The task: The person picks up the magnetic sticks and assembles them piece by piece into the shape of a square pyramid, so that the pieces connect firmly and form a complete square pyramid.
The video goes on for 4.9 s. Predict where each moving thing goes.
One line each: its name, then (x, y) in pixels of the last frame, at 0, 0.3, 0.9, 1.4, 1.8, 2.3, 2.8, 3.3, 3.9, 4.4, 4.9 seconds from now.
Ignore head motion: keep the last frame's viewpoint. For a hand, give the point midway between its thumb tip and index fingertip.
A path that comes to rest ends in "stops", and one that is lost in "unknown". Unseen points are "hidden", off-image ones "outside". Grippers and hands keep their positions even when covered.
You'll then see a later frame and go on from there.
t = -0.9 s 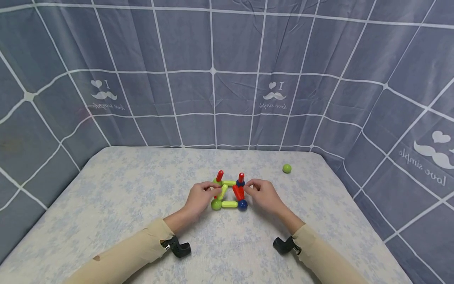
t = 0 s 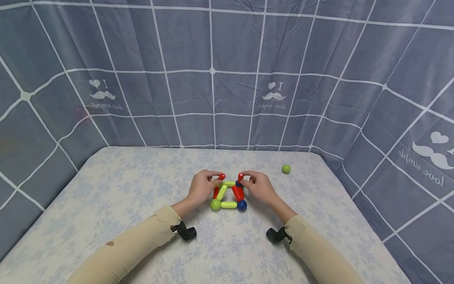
left hand: (220, 179) (221, 181) (221, 183) (221, 183) (221, 183) (219, 182) (211, 199) (215, 203) stops
right hand: (238, 178) (237, 179) (233, 182) (233, 184) (232, 184) (234, 183) (237, 197) (236, 198) (259, 173) (281, 162) (286, 164)

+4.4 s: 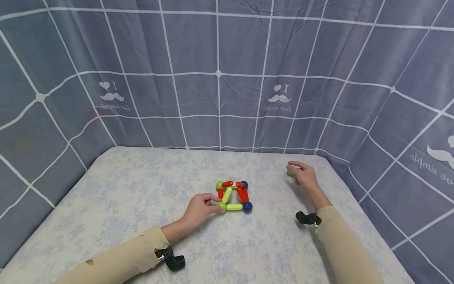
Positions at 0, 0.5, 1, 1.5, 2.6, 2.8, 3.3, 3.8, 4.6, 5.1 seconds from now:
green magnetic ball: (291, 171) (291, 171) (291, 171) (291, 171) (283, 173) (279, 173) (265, 172) (252, 174) (236, 181) (233, 184)
right hand: (286, 164) (291, 166) (290, 169) (290, 170) (282, 172) (277, 172) (262, 173) (249, 175) (233, 182) (230, 184)

